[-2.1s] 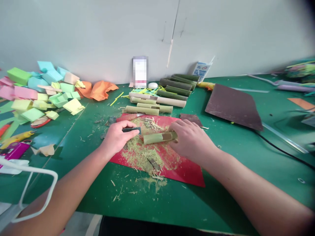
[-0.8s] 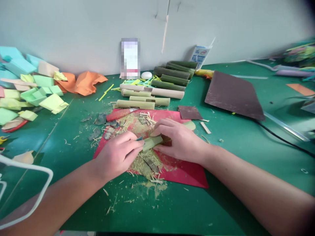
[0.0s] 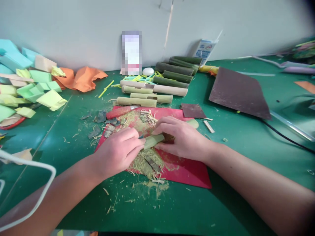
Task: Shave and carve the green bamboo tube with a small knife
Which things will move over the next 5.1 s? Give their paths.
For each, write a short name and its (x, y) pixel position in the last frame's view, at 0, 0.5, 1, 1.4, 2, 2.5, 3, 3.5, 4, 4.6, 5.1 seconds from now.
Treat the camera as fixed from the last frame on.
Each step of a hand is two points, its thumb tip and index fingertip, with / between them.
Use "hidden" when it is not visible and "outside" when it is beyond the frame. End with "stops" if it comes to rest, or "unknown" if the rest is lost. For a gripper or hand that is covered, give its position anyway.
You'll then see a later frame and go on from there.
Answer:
dark folded sandpaper strip: (140, 138) (146, 134) (140, 140) (136, 145) (133, 146) (133, 132) (129, 132) (136, 145) (148, 141) (145, 140) (132, 144)
left hand: (145, 142)/(144, 146) (145, 142)/(142, 148) (145, 142)/(142, 147) (145, 141)/(144, 146) (144, 142)/(143, 146) (146, 133)/(146, 130) (143, 131)/(142, 133) (145, 144)/(149, 140) (146, 144)/(149, 143) (144, 141)/(145, 144) (143, 141)/(144, 145)

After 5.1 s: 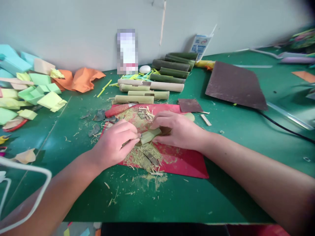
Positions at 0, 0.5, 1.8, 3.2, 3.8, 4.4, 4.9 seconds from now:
dark folded sandpaper strip: (131, 140) (138, 137) (131, 140) (131, 141) (145, 139) (150, 136) (136, 137)
left hand: (141, 136)/(143, 140) (144, 136)/(143, 141) (143, 135)/(140, 141) (136, 141)/(141, 140) (141, 141)/(146, 143) (145, 140)/(147, 145) (137, 137)/(141, 135)

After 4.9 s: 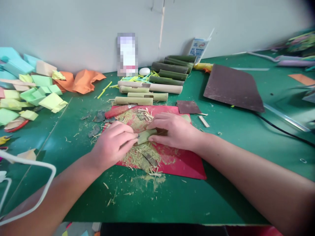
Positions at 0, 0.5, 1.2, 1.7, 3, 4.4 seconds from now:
dark folded sandpaper strip: (135, 138) (129, 138) (140, 138) (133, 139) (139, 139) (136, 126)
left hand: (136, 138)/(140, 136) (135, 137)/(138, 135) (139, 142)/(143, 140) (141, 138)/(142, 140) (145, 139)/(146, 141) (145, 129)/(143, 130)
right hand: (152, 138)/(149, 132) (155, 139)/(149, 132) (153, 138)/(150, 133) (154, 138)/(151, 134) (152, 139)/(151, 133) (148, 131)/(143, 128)

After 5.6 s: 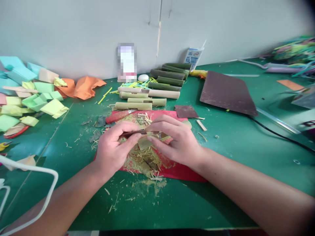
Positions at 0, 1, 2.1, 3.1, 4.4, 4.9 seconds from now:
dark folded sandpaper strip: (134, 133) (134, 148) (131, 150) (131, 143) stops
left hand: (139, 135)/(141, 131) (141, 148)/(146, 144) (138, 149)/(143, 147) (140, 146)/(141, 140) (140, 145)/(143, 144) (138, 145)/(142, 142)
right hand: (150, 138)/(147, 133) (155, 146)/(153, 140) stops

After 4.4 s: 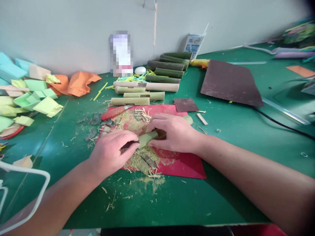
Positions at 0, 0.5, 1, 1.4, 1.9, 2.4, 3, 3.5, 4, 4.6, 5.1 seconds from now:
dark folded sandpaper strip: (129, 144) (128, 143) (128, 143) (131, 139) (133, 140) (134, 141) (136, 138) (129, 145) (139, 140) (136, 141) (139, 138)
left hand: (137, 143)/(140, 141) (134, 142)/(139, 138) (134, 144)/(139, 140) (134, 143)/(140, 142) (136, 142)/(140, 143) (137, 143)/(139, 143) (139, 143)/(140, 144) (140, 140)/(141, 141) (143, 141)/(144, 143) (142, 139)/(144, 141) (144, 140)/(146, 143)

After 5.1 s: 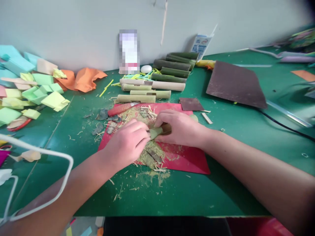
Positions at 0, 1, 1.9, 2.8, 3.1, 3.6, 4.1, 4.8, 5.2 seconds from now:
dark folded sandpaper strip: (147, 133) (132, 134) (132, 133) (131, 132) (132, 132) (135, 129) (133, 131) stops
left hand: (151, 135)/(153, 138) (142, 136)/(143, 133) (143, 135)/(138, 133) (143, 134)/(137, 133) stops

